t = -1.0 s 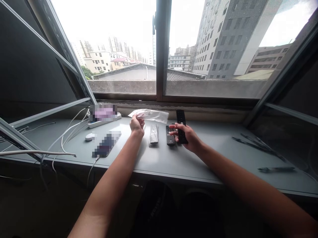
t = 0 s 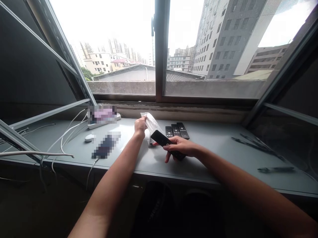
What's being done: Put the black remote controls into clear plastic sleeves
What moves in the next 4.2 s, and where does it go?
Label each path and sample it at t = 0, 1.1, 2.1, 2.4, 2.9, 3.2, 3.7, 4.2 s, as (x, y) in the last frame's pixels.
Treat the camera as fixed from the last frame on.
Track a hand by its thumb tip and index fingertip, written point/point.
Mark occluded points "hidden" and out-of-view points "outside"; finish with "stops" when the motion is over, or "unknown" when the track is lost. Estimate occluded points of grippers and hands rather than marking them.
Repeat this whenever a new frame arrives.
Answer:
black remote control: (167, 145) (180, 129) (175, 134) (179, 129) (175, 136) (173, 137) (174, 134) (176, 136)
clear plastic sleeve: (153, 126) (153, 114) (157, 118) (155, 118) (155, 124) (154, 125) (158, 121) (155, 121)
right hand: (163, 148)/(156, 147) (174, 125)/(172, 127) (168, 132)/(162, 132) (173, 125)/(169, 125) (169, 133)/(165, 136) (168, 135)/(162, 138) (167, 132)/(163, 133) (170, 131)/(169, 136)

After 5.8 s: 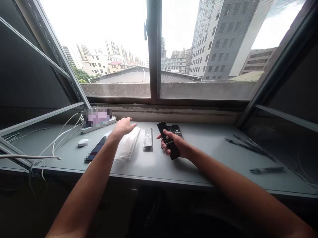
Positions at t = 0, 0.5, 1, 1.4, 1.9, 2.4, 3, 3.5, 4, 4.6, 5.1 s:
black remote control: (168, 139) (166, 134) (167, 134) (165, 138) (163, 139) hidden (155, 136) (157, 141) (158, 140) stops
left hand: (137, 125)/(134, 121) (152, 119)/(155, 115) (152, 122)/(156, 121) (154, 124)/(157, 123) (152, 124)/(155, 123) (152, 121)/(155, 122) (156, 124)/(155, 122) (157, 129)/(157, 126) (159, 132)/(160, 131) stops
right hand: (164, 131)/(159, 138) (168, 129)/(162, 131) (169, 127)/(164, 128) (170, 125)/(165, 128) (168, 128)/(165, 127) (163, 136)/(163, 131) (162, 138)/(160, 133) (160, 150)/(160, 135) (162, 148)/(163, 134) (160, 146)/(161, 133) (159, 146)/(161, 133)

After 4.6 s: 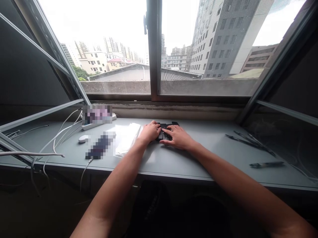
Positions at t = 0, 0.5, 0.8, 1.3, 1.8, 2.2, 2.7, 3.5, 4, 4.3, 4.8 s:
black remote control: hidden hidden hidden hidden (150, 135) (153, 129) (163, 129) (164, 133) stops
clear plastic sleeve: hidden hidden hidden hidden (150, 134) (153, 129) (163, 128) (164, 133) stops
left hand: (160, 128)/(161, 128) (160, 128)/(161, 128) (160, 128)/(161, 127) (160, 127)/(160, 126) (152, 128)/(148, 124) (155, 118)/(153, 114) (156, 113)/(155, 113) (157, 116)/(161, 116) (156, 116)/(161, 118) (156, 115)/(161, 118) (158, 116)/(162, 120)
right hand: (160, 142)/(162, 130) (159, 142)/(162, 130) (160, 141)/(162, 129) (158, 141)/(162, 130) (158, 139)/(162, 128) (164, 125)/(160, 124) (161, 130)/(163, 133) (159, 132)/(158, 134) (158, 137)/(159, 138) stops

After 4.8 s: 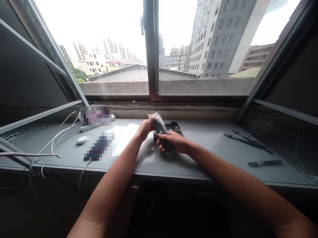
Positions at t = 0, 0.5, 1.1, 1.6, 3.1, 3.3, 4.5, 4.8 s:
black remote control: (162, 134) (164, 133) (166, 136) (171, 135) (167, 146) (168, 148) (167, 143) (169, 140)
clear plastic sleeve: (161, 133) (162, 131) (160, 125) (141, 116) (151, 131) (151, 133) (127, 140) (127, 140)
left hand: (156, 116)/(160, 120) (158, 116)/(159, 122) (158, 116)/(160, 124) (133, 110)/(137, 115) (150, 116)/(152, 118) (149, 116)/(151, 118) (130, 128)/(125, 122) (160, 122)/(161, 123)
right hand: (156, 135)/(158, 137) (157, 134)/(158, 136) (159, 131)/(158, 134) (162, 126)/(162, 132) (157, 142)/(151, 144) (158, 146)/(151, 149) (158, 137)/(152, 140) (160, 128)/(157, 135)

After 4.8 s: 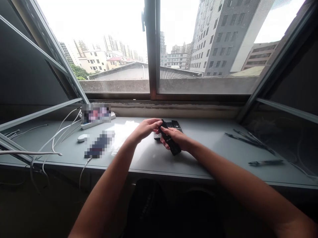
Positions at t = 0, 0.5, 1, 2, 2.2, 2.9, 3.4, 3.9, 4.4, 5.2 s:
black remote control: (169, 138) (171, 124) (168, 127) (170, 126) (169, 126) (168, 121) (165, 123) (152, 126) (150, 132) (152, 133)
left hand: (160, 120)/(161, 121) (156, 110)/(159, 113) (159, 117)/(160, 120) (159, 117)/(162, 120) (158, 118)/(161, 122) (157, 116)/(160, 119) (156, 114)/(160, 119) (153, 114)/(150, 114) (149, 124)/(150, 119) (154, 126)/(159, 124)
right hand: (160, 127)/(157, 133) (171, 118)/(164, 122) (168, 121)/(164, 122) (171, 119)/(165, 120) (170, 119)/(165, 119) (166, 123)/(168, 119) (165, 124)/(164, 118) (167, 123)/(165, 124) (162, 134)/(162, 126) (160, 139)/(160, 130)

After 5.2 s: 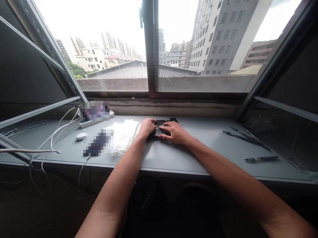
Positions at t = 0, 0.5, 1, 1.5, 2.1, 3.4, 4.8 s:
clear plastic sleeve: (126, 136) (126, 136) (126, 136) (123, 136) (148, 105) (148, 116) (140, 106)
left hand: (153, 124)/(158, 122) (154, 121)/(157, 122) (147, 123)/(139, 123) (146, 123)/(139, 126) (150, 107)/(139, 97) (157, 112)/(158, 111) (160, 112)/(160, 114)
right hand: (159, 137)/(159, 128) (159, 140)/(159, 127) (160, 132)/(160, 125) (161, 131)/(161, 125) (163, 125)/(165, 114) (167, 122)/(164, 114) (166, 123)/(160, 120)

